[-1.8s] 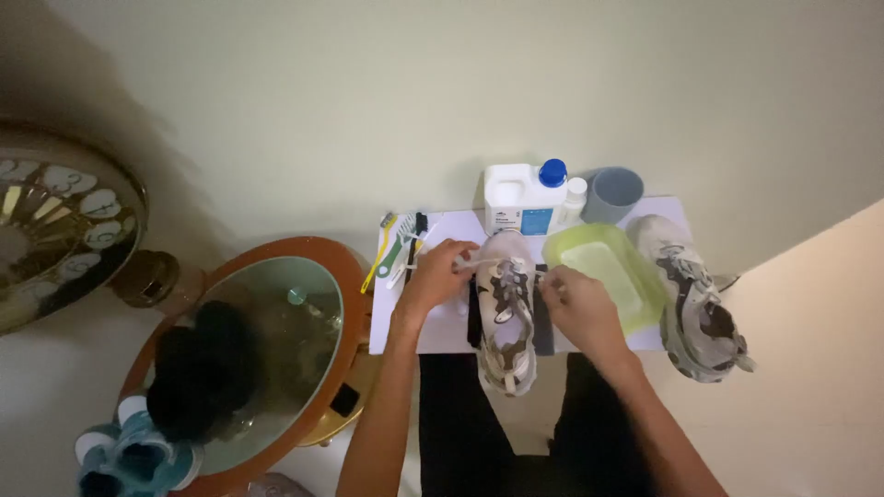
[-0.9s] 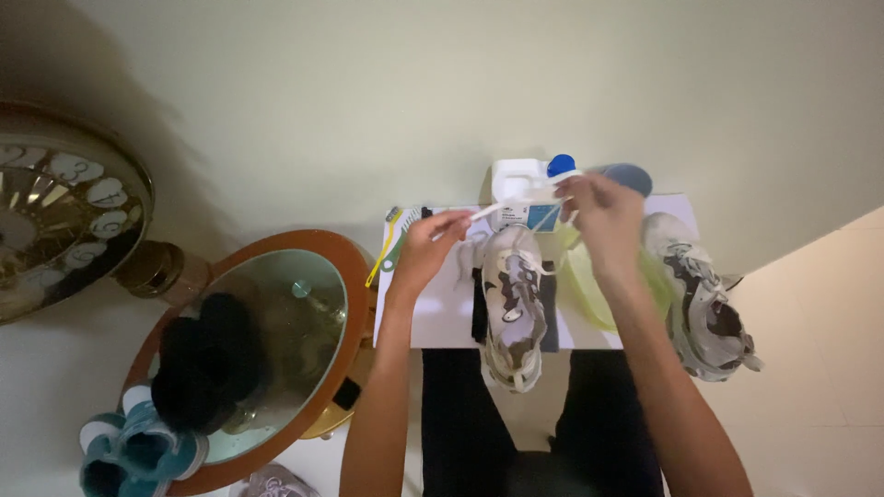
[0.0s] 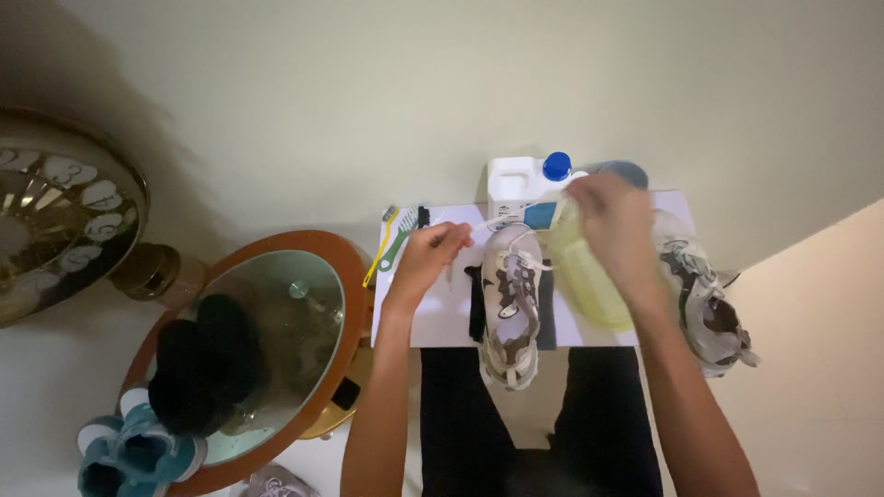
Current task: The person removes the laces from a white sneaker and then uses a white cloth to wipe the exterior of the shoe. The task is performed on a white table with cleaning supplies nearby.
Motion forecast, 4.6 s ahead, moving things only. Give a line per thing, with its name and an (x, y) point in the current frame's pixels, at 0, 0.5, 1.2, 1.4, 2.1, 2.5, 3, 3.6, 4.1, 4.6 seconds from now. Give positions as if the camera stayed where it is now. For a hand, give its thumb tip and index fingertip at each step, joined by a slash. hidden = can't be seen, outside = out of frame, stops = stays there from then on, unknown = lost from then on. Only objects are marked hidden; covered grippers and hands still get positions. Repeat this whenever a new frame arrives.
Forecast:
white shoelace: (519, 214) (491, 234) (498, 204) (472, 158) (522, 233) (568, 244) (508, 244) (517, 254) (548, 319) (537, 261)
left hand: (464, 230)/(472, 246) (470, 227)/(484, 242) (462, 245)/(459, 237) (523, 254)/(501, 211) (473, 244)/(474, 237) (474, 241)/(455, 212) (506, 263)/(501, 250) (509, 256)/(501, 251) (509, 255)/(502, 251) (469, 263)/(466, 256)
right hand: (570, 190)/(566, 191) (482, 238)/(477, 225) (500, 165)/(496, 156) (466, 117)/(448, 107) (570, 196)/(546, 183) (630, 194)/(599, 165) (515, 259)/(515, 256) (527, 282)/(542, 285) (548, 303)/(547, 305) (548, 194)/(529, 199)

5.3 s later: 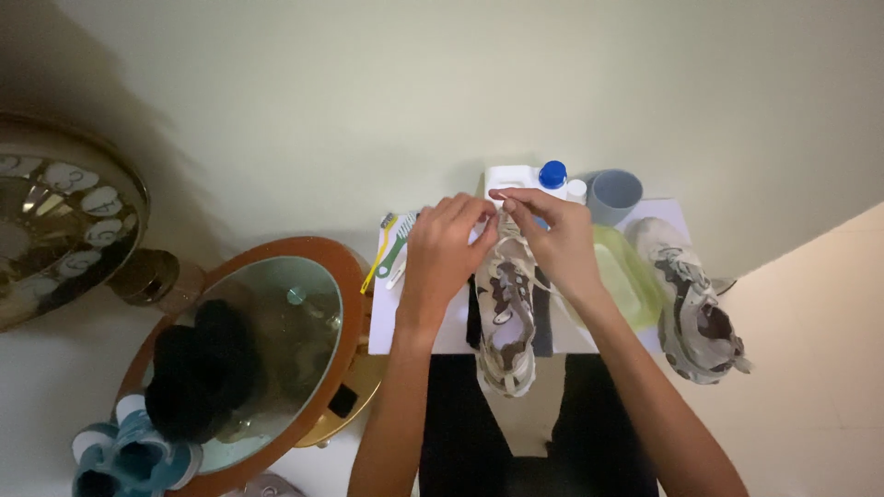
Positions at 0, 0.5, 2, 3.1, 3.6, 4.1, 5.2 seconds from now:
white shoelace: (503, 228) (520, 233) (583, 99) hidden hidden hidden (528, 171)
left hand: (494, 217)/(492, 218) (511, 192)/(522, 178) (553, 240)/(564, 238) (526, 261)/(514, 240) (522, 253)/(516, 244) (521, 254)/(515, 243) (535, 116)/(549, 106)
right hand: (505, 201)/(494, 194) (511, 196)/(498, 190) outside unknown

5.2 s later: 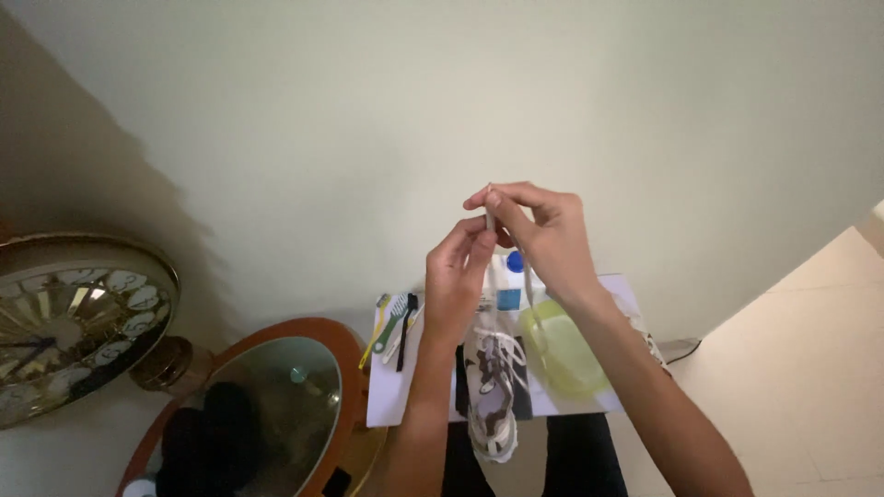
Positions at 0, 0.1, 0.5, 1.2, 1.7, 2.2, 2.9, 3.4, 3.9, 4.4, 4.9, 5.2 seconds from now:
white shoelace: (493, 269) (499, 274) (509, 264) (493, 240) (452, 301) (416, 287) (472, 337) (477, 332) (466, 318) (481, 271) (489, 303) (486, 311)
left hand: (496, 235)/(505, 226) (500, 232)/(511, 235) (510, 249)/(519, 254) (486, 174)/(505, 177) (440, 213)/(454, 216) (293, 186)/(305, 211) (466, 270)/(479, 274) (478, 299)/(485, 305) (476, 266)/(478, 268) (387, 203)/(403, 198) (465, 315)/(471, 318) (486, 329)/(485, 331)
right hand: (487, 197)/(473, 198) (490, 204)/(474, 206) (504, 213)/(488, 196) (473, 361)/(518, 312) (523, 360)/(504, 323) (509, 342)/(498, 328) (511, 334)/(499, 329) (514, 331)/(507, 331) (476, 326)/(467, 302) (516, 227)/(500, 222) (510, 272)/(498, 264) (509, 296)/(483, 279)

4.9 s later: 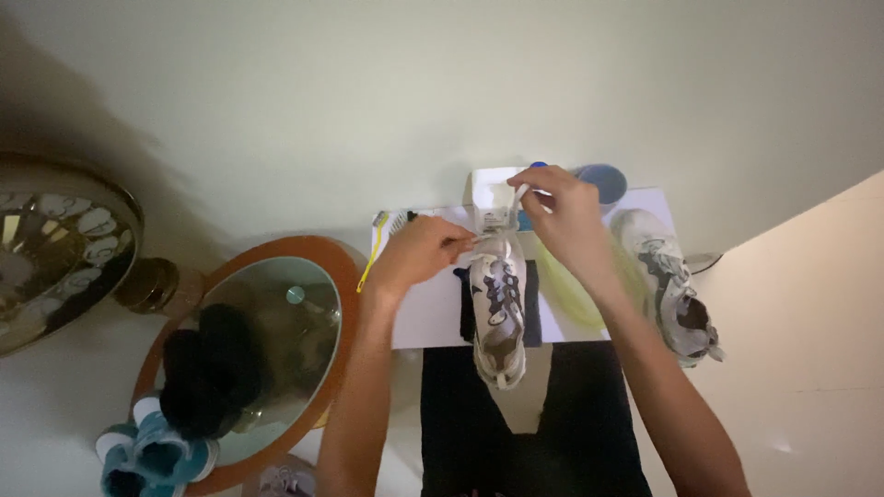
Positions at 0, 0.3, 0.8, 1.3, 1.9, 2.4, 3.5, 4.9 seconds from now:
white shoelace: (497, 232) (493, 237) (496, 254) (497, 254) (497, 249) (498, 253) (496, 254) (476, 254)
left hand: (468, 247)/(475, 249) (493, 258)/(491, 259) (514, 257)/(513, 254) (503, 267)/(501, 265) (519, 248)/(517, 248) (501, 260)/(506, 260) (510, 265)/(498, 265) (507, 265)/(501, 267)
right hand: (525, 193)/(510, 183) (521, 220)/(490, 200) (514, 271)/(511, 265) (518, 270)/(514, 270) (519, 271)/(516, 245) (525, 263)/(523, 250) (522, 260)/(511, 249) (505, 282)/(512, 275)

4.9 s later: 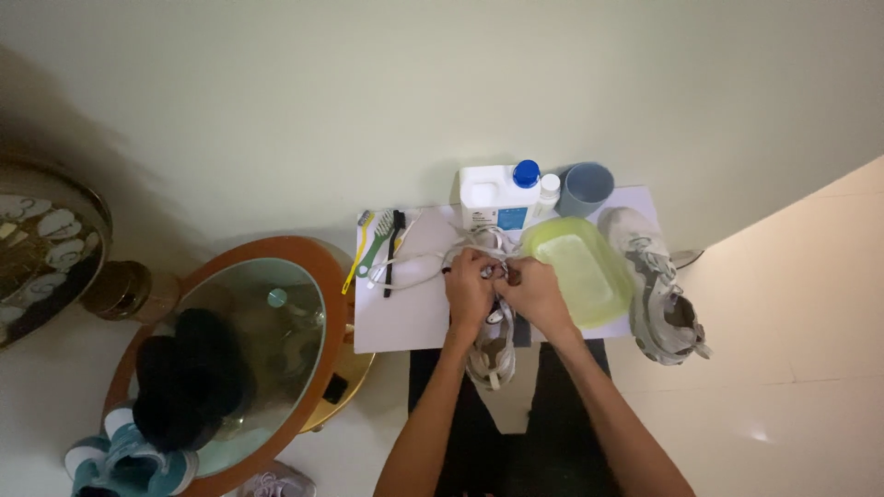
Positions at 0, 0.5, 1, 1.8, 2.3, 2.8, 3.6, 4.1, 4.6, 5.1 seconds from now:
white shoelace: (467, 251) (473, 251) (478, 260) (488, 255) (489, 256) (477, 317) (482, 258) (486, 261) (482, 250) (482, 262)
left hand: (498, 263)/(491, 265) (501, 269)/(495, 270) (492, 290)/(503, 301) (499, 268)/(488, 262) (496, 271)/(498, 271) (451, 346)/(455, 362) (490, 286)/(489, 272) (485, 266)/(490, 254) (484, 263)/(486, 251) (479, 292)/(476, 284)
right hand: (496, 280)/(503, 272) (505, 276)/(505, 261) (511, 278)/(511, 265) (506, 269)/(503, 263) (505, 271)/(501, 264) (508, 268)/(506, 258) (496, 269)/(496, 261) (504, 273)/(494, 270) (495, 257)/(489, 252) (489, 256)/(499, 259)

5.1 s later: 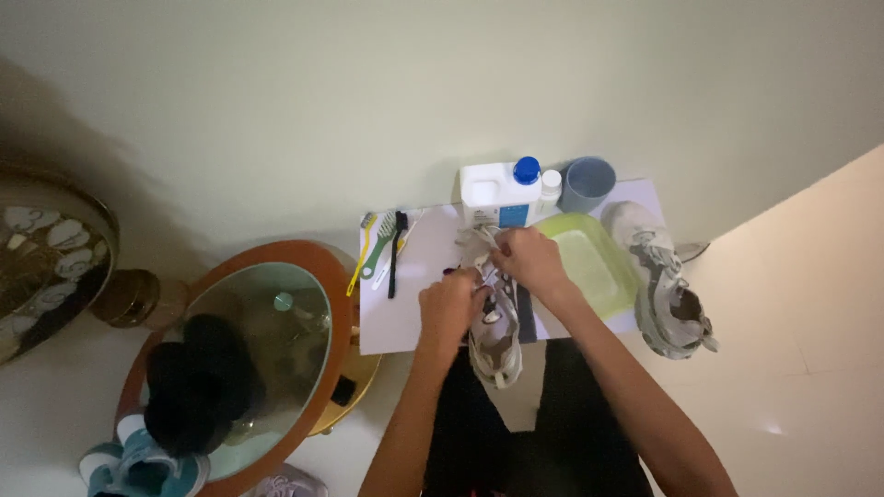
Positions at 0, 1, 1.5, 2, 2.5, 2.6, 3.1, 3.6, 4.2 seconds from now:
white shoelace: (485, 258) (441, 216) (446, 270) (467, 276) (481, 261) (483, 252) (440, 241) (474, 259) (477, 263)
left hand: (482, 288)/(479, 280) (494, 245)/(473, 206) (362, 241)/(386, 254) (438, 305)/(443, 317) (480, 254)/(487, 274) (480, 239)/(488, 265) (393, 213)/(395, 202) (474, 253)/(476, 241) (464, 254)/(466, 250)
right hand: (491, 252)/(502, 255) (429, 188)/(409, 193) (491, 247)/(481, 240) (501, 267)/(501, 255) (483, 271)/(467, 230) (472, 281)/(455, 236) (497, 221)/(479, 214) (480, 247)/(479, 266) (485, 266)/(483, 266)

